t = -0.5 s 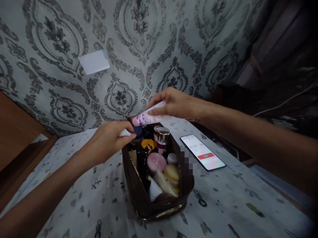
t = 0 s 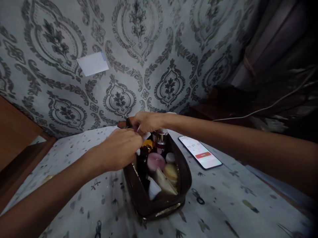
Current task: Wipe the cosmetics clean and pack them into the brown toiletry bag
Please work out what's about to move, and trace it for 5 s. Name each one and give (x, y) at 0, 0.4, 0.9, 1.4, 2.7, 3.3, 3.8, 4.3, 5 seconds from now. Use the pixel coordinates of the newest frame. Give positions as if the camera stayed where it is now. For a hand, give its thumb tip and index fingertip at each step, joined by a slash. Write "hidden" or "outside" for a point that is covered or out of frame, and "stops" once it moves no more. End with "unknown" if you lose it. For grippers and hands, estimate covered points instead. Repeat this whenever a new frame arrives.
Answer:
pink and white cosmetic tube: (139, 129) (140, 135) (141, 142) (137, 138) (137, 138) (136, 138) (137, 138) (139, 138) (137, 141)
white wiping cloth: (138, 151) (137, 148) (116, 136) (115, 151) (120, 151) stops
left hand: (129, 150)/(134, 153) (132, 151)/(141, 156) (121, 133)/(121, 130) (119, 142)/(123, 135) (123, 142)/(126, 135) stops
right hand: (141, 135)/(138, 136) (140, 142)/(131, 138) (142, 134)/(141, 138) (141, 121)/(138, 129) (126, 119)/(132, 127) (138, 130)/(134, 128) unknown

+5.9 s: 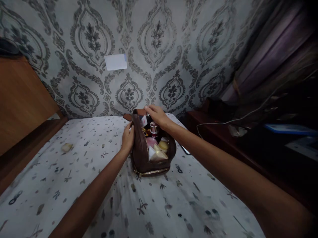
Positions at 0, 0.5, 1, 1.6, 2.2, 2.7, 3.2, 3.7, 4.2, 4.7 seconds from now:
white wiping cloth: (130, 130) (129, 132) (130, 132) (131, 133) (94, 134) (77, 146) (117, 184) (112, 193) (118, 190) (121, 196)
small round yellow jar: (67, 147) (67, 147) (67, 147) (67, 147) (67, 147) (93, 158) (121, 169) (120, 184) (126, 173) (124, 180)
left hand: (134, 125)/(135, 121) (134, 127)/(136, 124) (133, 128)/(135, 125) (134, 129)/(136, 125) (94, 134)/(99, 131) (84, 144)/(86, 144) (123, 172)/(126, 170) (120, 172)/(121, 174) (113, 171)/(121, 165) (122, 192)/(124, 182)
right hand: (144, 106)/(144, 113) (163, 154)/(162, 159) (158, 146)/(155, 152) (155, 122)/(152, 120) (154, 122)/(151, 118) (118, 191)/(111, 182) (121, 188)/(119, 174) (113, 205)/(116, 189) (118, 188)/(120, 174) (120, 186)/(119, 185)

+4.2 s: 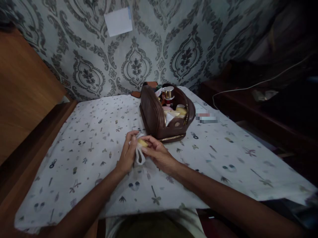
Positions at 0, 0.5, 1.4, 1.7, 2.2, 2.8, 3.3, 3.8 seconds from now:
white wiping cloth: (140, 153) (143, 156) (144, 154) (141, 159) (130, 148) (100, 135) stops
small round yellow jar: (143, 143) (143, 147) (142, 147) (142, 151) (140, 154) (178, 100) (166, 104) (166, 104)
left hand: (134, 135)/(139, 134) (146, 151)/(145, 146) (144, 145)/(146, 141) (142, 139)/(142, 138) (131, 130)/(129, 133) (123, 133)/(119, 127) stops
right hand: (141, 149)/(140, 140) (143, 146)/(141, 149) (145, 152)/(141, 145) (140, 161)/(138, 148) (143, 167)/(138, 147) (176, 102)/(182, 90) (172, 105)/(172, 106) (185, 90)/(182, 90)

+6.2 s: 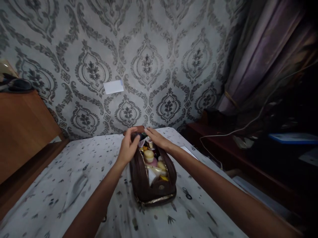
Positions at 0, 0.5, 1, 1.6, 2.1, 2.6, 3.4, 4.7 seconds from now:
left hand: (138, 135)/(138, 129) (139, 125)/(140, 126) (139, 121)/(139, 120) (133, 118)/(135, 121) (137, 117)/(137, 122) (139, 138)/(142, 133) (147, 162)/(143, 155) (153, 173)/(146, 181)
right hand: (142, 128)/(140, 130) (138, 139)/(139, 133) (138, 138)/(138, 132) (139, 137)/(139, 133) (138, 133)/(138, 134) (140, 134)/(141, 138) (155, 148)/(150, 140) (166, 185)/(162, 160)

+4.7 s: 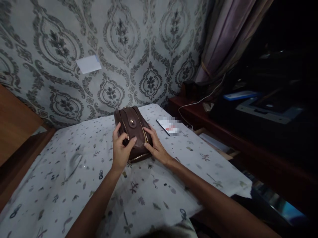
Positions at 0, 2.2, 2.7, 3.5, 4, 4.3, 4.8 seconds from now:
right hand: (144, 142)/(142, 127) (129, 111)/(126, 107) (129, 112)/(127, 107) (134, 118)/(133, 111) stops

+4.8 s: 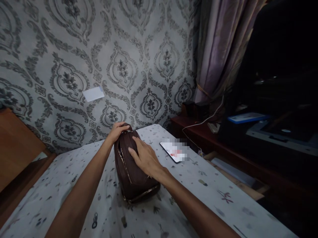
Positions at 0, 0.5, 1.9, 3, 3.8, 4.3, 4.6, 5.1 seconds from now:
left hand: (130, 127)/(130, 129) (130, 128)/(129, 129) (130, 126)/(128, 130) (126, 129)/(125, 129) (118, 127)/(119, 130) (127, 133)/(125, 131) (135, 131)/(132, 132) (136, 130)/(129, 134)
right hand: (130, 148)/(132, 136) (131, 145)/(131, 139) (130, 147)/(131, 137) (128, 154)/(130, 136) (128, 154)/(130, 136) (129, 154)/(133, 135) (135, 156)/(137, 141) (135, 158)/(135, 145)

